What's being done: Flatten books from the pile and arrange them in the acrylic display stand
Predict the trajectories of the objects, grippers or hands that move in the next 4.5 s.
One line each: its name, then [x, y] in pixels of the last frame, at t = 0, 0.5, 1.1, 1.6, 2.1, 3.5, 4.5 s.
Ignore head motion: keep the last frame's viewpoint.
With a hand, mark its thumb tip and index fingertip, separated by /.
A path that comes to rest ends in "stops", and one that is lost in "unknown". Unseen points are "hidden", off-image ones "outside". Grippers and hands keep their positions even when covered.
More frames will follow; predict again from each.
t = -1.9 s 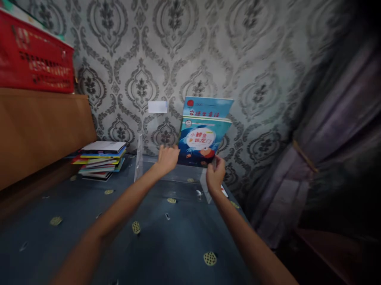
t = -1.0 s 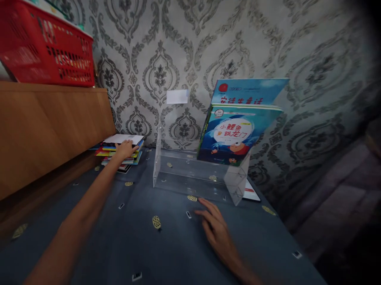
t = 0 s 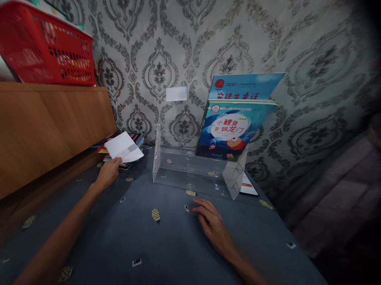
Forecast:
white booklet: [124, 148] [121, 169] [135, 198] [162, 217] [192, 225] [199, 225] [197, 224]
left hand: [116, 166]/[122, 163] [116, 189]/[123, 189] [128, 219]/[135, 222] [177, 242]/[181, 239] [221, 256]/[221, 250] [168, 198]/[175, 189] [167, 198]/[173, 192]
right hand: [200, 212]/[191, 213] [199, 213]/[190, 213] [199, 214]/[189, 214] [202, 214]/[193, 212] [214, 214]/[205, 212] [194, 236]/[182, 226] [176, 212]/[166, 208]

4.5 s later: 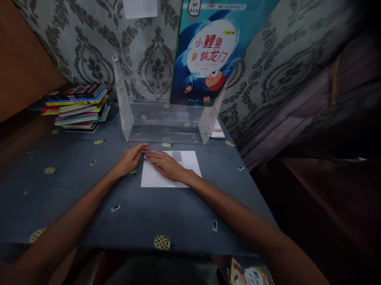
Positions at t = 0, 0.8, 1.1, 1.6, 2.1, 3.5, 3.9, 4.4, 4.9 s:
white booklet: [171, 169] [171, 169] [171, 170] [174, 165] [172, 167] [190, 159] [180, 150] [178, 153] [180, 147]
left hand: [142, 152]/[148, 146] [149, 157]/[152, 153] [151, 157]/[152, 155] [167, 175]/[167, 163] [173, 185]/[180, 172] [186, 159]/[186, 162] [173, 136]/[176, 135] [176, 158]/[177, 149] [173, 161]/[178, 151]
right hand: [152, 163]/[143, 161] [187, 182]/[183, 155] [191, 173]/[191, 149] [194, 157]/[190, 149] [191, 169]/[189, 161] [217, 142]/[185, 153] [191, 168]/[182, 167] [187, 166]/[180, 167] [186, 164]/[181, 160]

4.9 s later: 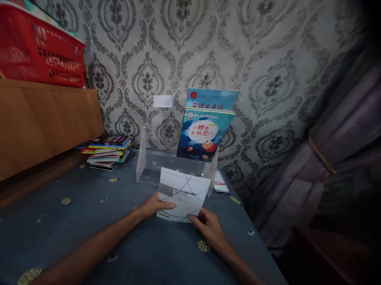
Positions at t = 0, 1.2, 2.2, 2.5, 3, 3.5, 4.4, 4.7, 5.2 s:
white booklet: [182, 195] [184, 163] [180, 195] [181, 196] [189, 190] [195, 172] [201, 152] stops
left hand: [175, 206]/[180, 198] [174, 170]/[174, 163] [173, 199]/[176, 195] [173, 198]/[176, 195] [179, 189]/[179, 190] [182, 172]/[181, 173] [183, 153]/[184, 154] stops
right hand: [187, 213]/[183, 208] [198, 177]/[196, 179] [198, 202]/[194, 201] [199, 202]/[194, 202] [206, 199]/[204, 199] [214, 181]/[214, 186] [219, 162]/[212, 160] [217, 162]/[214, 154] [219, 163]/[217, 153]

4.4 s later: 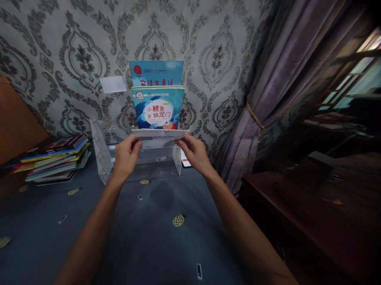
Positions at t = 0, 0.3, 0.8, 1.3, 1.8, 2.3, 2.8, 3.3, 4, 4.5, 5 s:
right hand: [177, 141]/[172, 141] [177, 142]/[174, 135] [179, 142]/[177, 133] [179, 145]/[176, 136] [177, 146]/[175, 136] [180, 145]/[175, 135] [177, 146]/[174, 136] [177, 145]/[174, 136] [181, 144]/[177, 136] stops

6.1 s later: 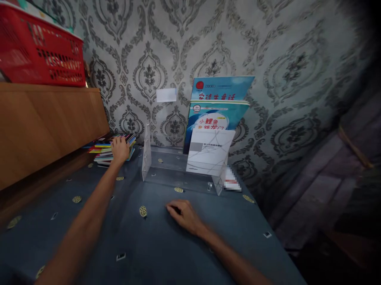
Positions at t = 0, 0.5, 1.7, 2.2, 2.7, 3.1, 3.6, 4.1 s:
black book with colorful pictures: [116, 139] [117, 140] [115, 143] [110, 146] [106, 150] [103, 160] [101, 168] [99, 183]
left hand: [128, 143]/[126, 138] [127, 144]/[123, 142] [117, 147]/[116, 146] [110, 157]/[114, 148] [110, 163]/[113, 158] [112, 172]/[112, 170] [107, 179]/[108, 178] [109, 191]/[110, 193]

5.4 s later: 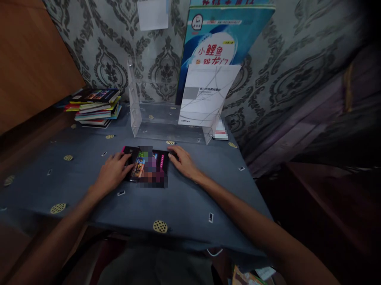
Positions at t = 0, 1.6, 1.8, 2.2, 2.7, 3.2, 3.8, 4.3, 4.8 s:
black book with colorful pictures: [143, 166] [166, 172] stops
left hand: [131, 163]/[130, 157] [133, 135]/[136, 134] [134, 137]/[136, 133] [133, 141]/[134, 133] [132, 140]/[133, 132] [140, 141]/[143, 142] [155, 155]/[161, 152] [156, 156]/[162, 152] [147, 165]/[153, 151]
right hand: [169, 155]/[165, 151] [205, 144]/[205, 136] [208, 148]/[211, 136] [209, 150]/[213, 135] [209, 149]/[208, 140] [205, 149]/[204, 145] [167, 171]/[162, 160] [183, 169]/[176, 165] [181, 169]/[177, 165]

